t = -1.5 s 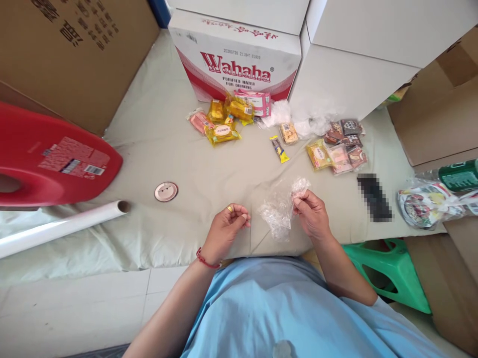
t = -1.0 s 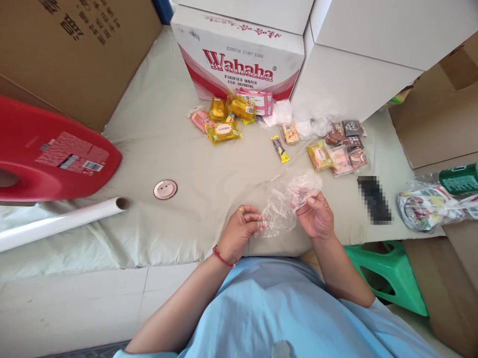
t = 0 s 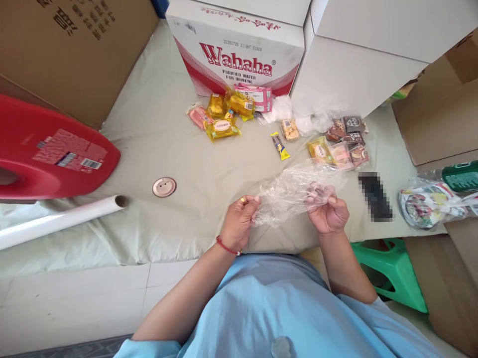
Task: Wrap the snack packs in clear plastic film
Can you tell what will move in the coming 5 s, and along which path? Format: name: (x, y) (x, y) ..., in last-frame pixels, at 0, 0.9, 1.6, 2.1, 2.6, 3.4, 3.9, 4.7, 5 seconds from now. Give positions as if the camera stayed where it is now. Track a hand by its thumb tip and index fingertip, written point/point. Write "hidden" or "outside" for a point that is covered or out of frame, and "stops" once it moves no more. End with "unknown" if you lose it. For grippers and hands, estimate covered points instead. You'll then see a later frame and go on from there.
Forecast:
clear plastic film sheet: (293, 193) (281, 196) (237, 198) (242, 193) (242, 199) (245, 203) (259, 206) (225, 174) (225, 174)
left hand: (265, 196)/(258, 205) (263, 197)/(247, 173) (209, 196)/(209, 214) (237, 205)/(242, 196) (235, 194)/(232, 176) stops
right hand: (325, 198)/(326, 196) (278, 201)/(279, 203) (279, 181)/(278, 190) (274, 186)/(275, 197) (265, 200)/(270, 176) (255, 194)/(257, 196) (291, 160)/(287, 162) (301, 190)/(294, 185) (268, 105)/(276, 95)

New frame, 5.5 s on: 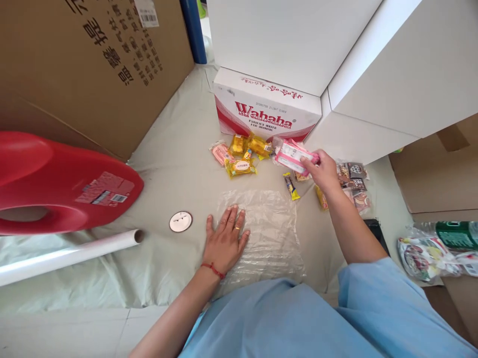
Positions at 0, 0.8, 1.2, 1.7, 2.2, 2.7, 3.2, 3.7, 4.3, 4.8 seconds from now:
clear plastic film sheet: (263, 237) (263, 237) (263, 237) (263, 237) (263, 237) (260, 226) (263, 215) (261, 212) (259, 219) (259, 221)
pink wafer pack: (294, 157) (266, 227) (267, 225) (269, 218) (254, 222) (261, 220) (261, 220) (261, 220) (261, 220) (257, 220)
left hand: (247, 232)/(245, 211) (251, 223)/(253, 206) (248, 223)/(250, 205) (240, 222)/(243, 204) (237, 221)/(241, 203) (232, 274)/(234, 265) (227, 213)/(224, 218) (245, 234)/(258, 224) (257, 225)/(265, 215) (204, 209)/(210, 206)
right hand: (301, 160)/(308, 162) (266, 239)/(259, 217) (265, 238)/(259, 214) (270, 230)/(265, 206) (256, 234)/(249, 210) (295, 267)/(289, 259) (290, 210)/(289, 212) (279, 190)/(276, 185) (263, 207)/(256, 207) (269, 228)/(249, 228)

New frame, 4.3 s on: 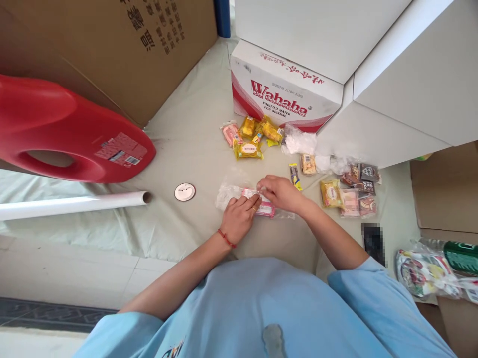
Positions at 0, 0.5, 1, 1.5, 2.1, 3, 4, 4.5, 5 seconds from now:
clear plastic film sheet: (254, 200) (254, 202) (264, 203) (270, 204) (268, 207) (257, 200) (307, 232) (347, 218) (343, 220)
pink wafer pack: (258, 203) (254, 203) (257, 204) (263, 204) (263, 205) (259, 200) (305, 232) (346, 218) (343, 220)
left hand: (254, 208)/(263, 200) (206, 183)/(212, 182) (236, 199)/(236, 198) (263, 216)/(265, 206) (259, 223)/(267, 204) (230, 227)/(239, 229) (296, 236)/(297, 224) (282, 217)/(280, 217) (258, 221)/(261, 218)
right hand: (262, 191)/(256, 191) (265, 212)/(246, 209) (265, 216)/(246, 212) (286, 223)/(281, 213) (289, 213)/(291, 215) (242, 216)/(250, 195) (305, 235)/(301, 219) (346, 223)/(342, 218) (337, 179)/(332, 175)

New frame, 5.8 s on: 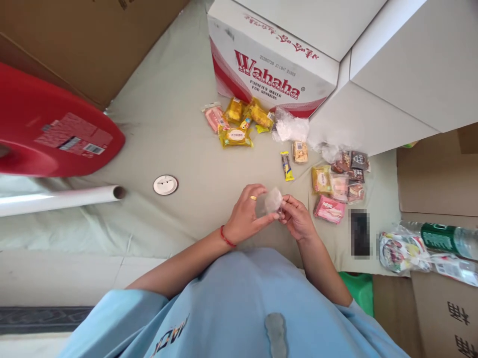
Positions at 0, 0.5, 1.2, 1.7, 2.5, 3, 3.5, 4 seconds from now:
clear plastic film sheet: (272, 201) (261, 199) (268, 198) (288, 214) (278, 201) (263, 190) (259, 185) (241, 198)
left hand: (276, 213)/(268, 196) (242, 186)/(235, 192) (234, 183)/(231, 184) (277, 208)/(276, 188) (240, 201)/(234, 200) (231, 201)/(229, 190) (229, 196)/(225, 197) (199, 209)/(200, 197)
right hand: (281, 202)/(281, 204) (287, 191)/(288, 196) (280, 191)/(280, 196) (296, 197)/(291, 197) (318, 189)/(317, 189) (303, 170)/(305, 166) (224, 204)/(228, 195) (274, 213)/(275, 213)

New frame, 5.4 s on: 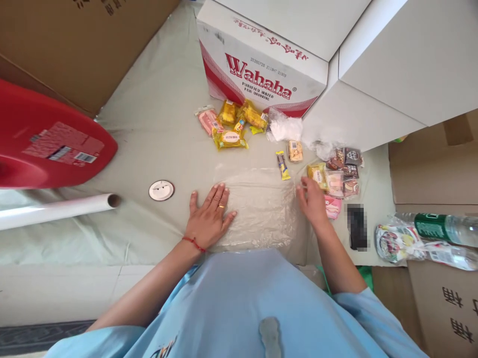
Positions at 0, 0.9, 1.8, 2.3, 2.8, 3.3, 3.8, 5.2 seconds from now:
clear plastic film sheet: (255, 207) (255, 207) (254, 209) (251, 196) (250, 192) (243, 193) (243, 210) (246, 206)
small orange cracker pack: (295, 150) (254, 200) (253, 209) (253, 209) (253, 209) (256, 208) (249, 207) (246, 205)
left hand: (233, 210)/(231, 187) (234, 209)/(231, 187) (209, 240)/(225, 220) (210, 210)/(212, 210) (222, 222)/(235, 216) (247, 212)/(256, 207) (199, 194)/(207, 186) (251, 226)/(258, 221)
right hand: (298, 187)/(300, 177) (262, 206)/(251, 195) (274, 241)/(270, 226) (281, 212)/(276, 213) (268, 177)/(263, 165) (258, 191)/(255, 193) (256, 218)/(242, 216) (252, 198)/(249, 200)

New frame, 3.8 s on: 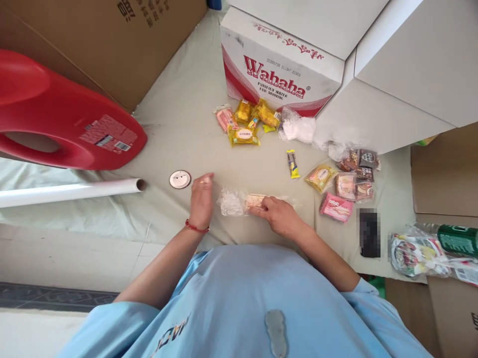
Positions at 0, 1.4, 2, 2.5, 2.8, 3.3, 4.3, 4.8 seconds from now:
clear plastic film sheet: (250, 203) (253, 199) (253, 196) (305, 199) stops
small orange cracker pack: (256, 201) (253, 199) (253, 196) (305, 199) stops
left hand: (211, 184)/(219, 178) (257, 219)/(264, 216) (238, 224)/(246, 222) (248, 220)/(255, 218) (248, 215)/(255, 213) stops
right hand: (262, 212)/(249, 209) (260, 192)/(257, 194) (256, 206)/(252, 191) (318, 198)/(310, 190) (317, 196)/(316, 196) (370, 142)/(366, 139) (292, 139)/(289, 136) (331, 137)/(330, 136)

